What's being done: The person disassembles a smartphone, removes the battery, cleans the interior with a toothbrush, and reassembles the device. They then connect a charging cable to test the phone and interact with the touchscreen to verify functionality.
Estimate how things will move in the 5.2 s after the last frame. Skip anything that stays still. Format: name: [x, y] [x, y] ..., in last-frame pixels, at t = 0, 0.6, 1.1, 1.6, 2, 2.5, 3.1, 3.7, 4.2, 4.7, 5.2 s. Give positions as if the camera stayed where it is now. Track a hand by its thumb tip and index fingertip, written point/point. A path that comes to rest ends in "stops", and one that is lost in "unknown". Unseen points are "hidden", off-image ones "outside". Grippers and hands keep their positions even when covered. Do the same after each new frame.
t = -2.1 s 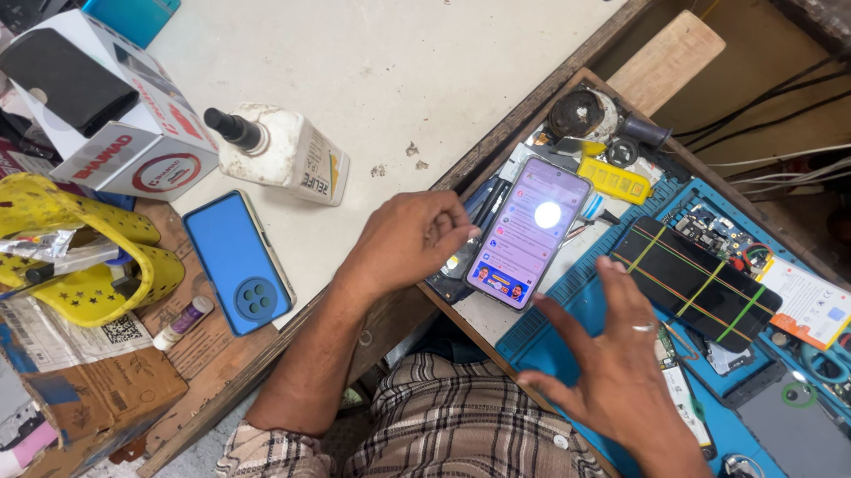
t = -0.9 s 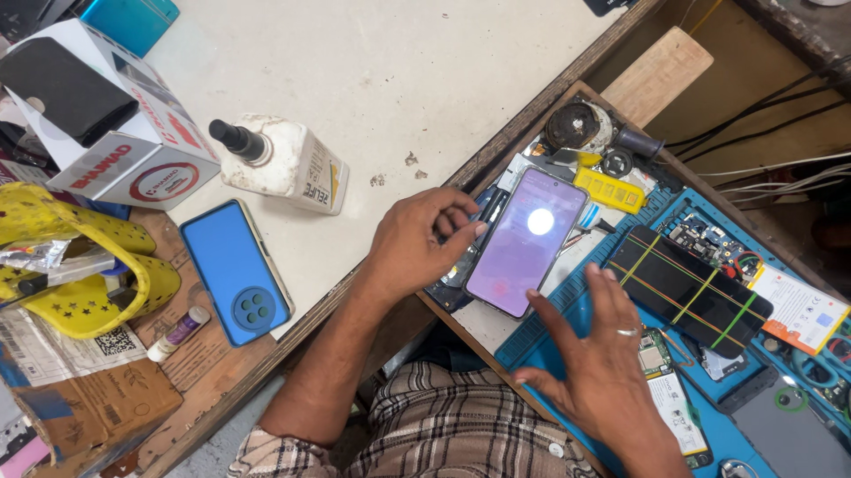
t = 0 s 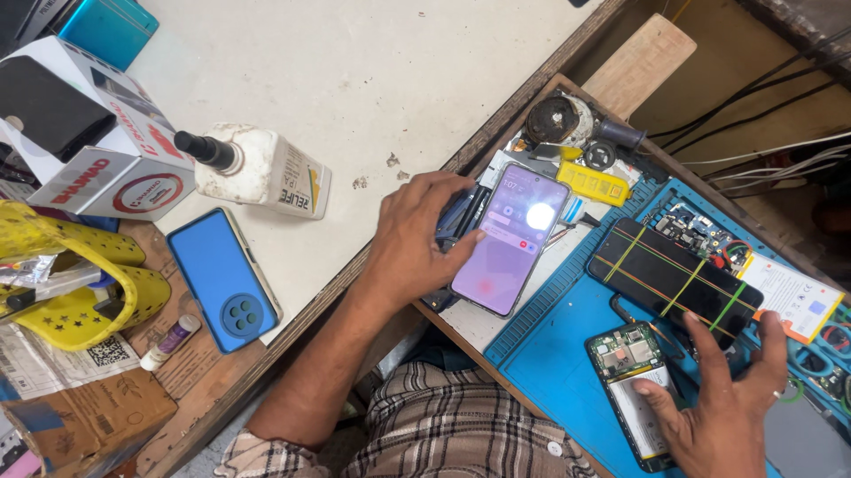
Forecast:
smartphone with lit purple screen: [509, 239] [509, 239] [509, 239] [516, 237] [498, 218] [528, 292] [543, 263] [538, 267] [538, 267] [538, 267] [524, 247]
left hand: [473, 240]/[470, 189] [439, 242]/[490, 227] [435, 237]/[459, 226] [542, 280]/[496, 165] [515, 252]/[480, 146] [530, 334]/[531, 239] [559, 300]/[544, 200] [510, 217]/[510, 162] [557, 236]/[550, 212] [529, 271]/[564, 211] [534, 261]/[550, 177]
right hand: [638, 383]/[694, 321] [643, 383]/[697, 322] [651, 386]/[709, 331] [648, 390]/[708, 335] [646, 392]/[705, 337] [636, 392]/[692, 332] [597, 391]/[646, 326] [492, 395]/[511, 326] [536, 339]/[539, 321] [655, 365]/[673, 338] [658, 406]/[722, 374]

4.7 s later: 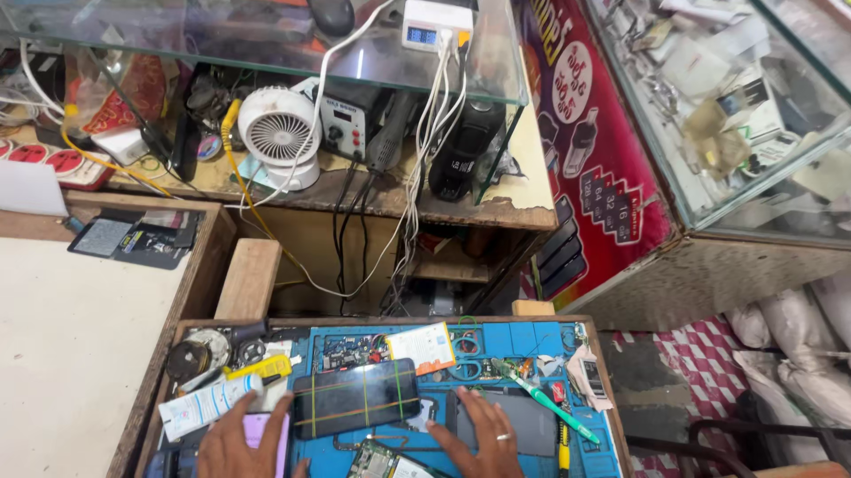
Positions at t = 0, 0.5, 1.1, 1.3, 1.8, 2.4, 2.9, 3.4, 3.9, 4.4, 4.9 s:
smartphone with lit purple screen: [263, 458] [239, 472] outside outside outside outside outside outside outside outside outside
left hand: [306, 460]/[290, 395] [270, 466]/[232, 396] outside/[237, 407] outside/[240, 410] outside/[216, 416] outside/[156, 442] outside/[176, 463] outside/[96, 470] outside/[115, 468] outside/[124, 470] outside/[133, 467]
right hand: [436, 451]/[429, 421] outside/[450, 430] outside/[461, 407] [450, 470]/[460, 401] [443, 463]/[445, 408] [459, 455]/[458, 404] outside [290, 432]/[263, 416] [275, 433]/[278, 422] [284, 432]/[272, 426] [272, 421]/[268, 414]

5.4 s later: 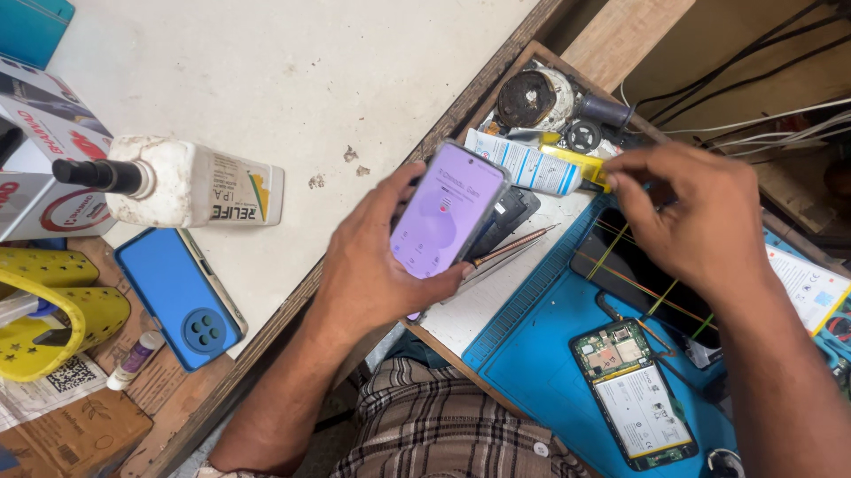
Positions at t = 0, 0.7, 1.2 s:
smartphone with lit purple screen: [440, 223] [398, 203] [363, 198]
left hand: [460, 275]/[415, 165] [432, 251]/[367, 141] [397, 250]/[321, 132]
right hand: [618, 178]/[617, 164] [592, 98]/[584, 88] [448, 236]/[429, 215]

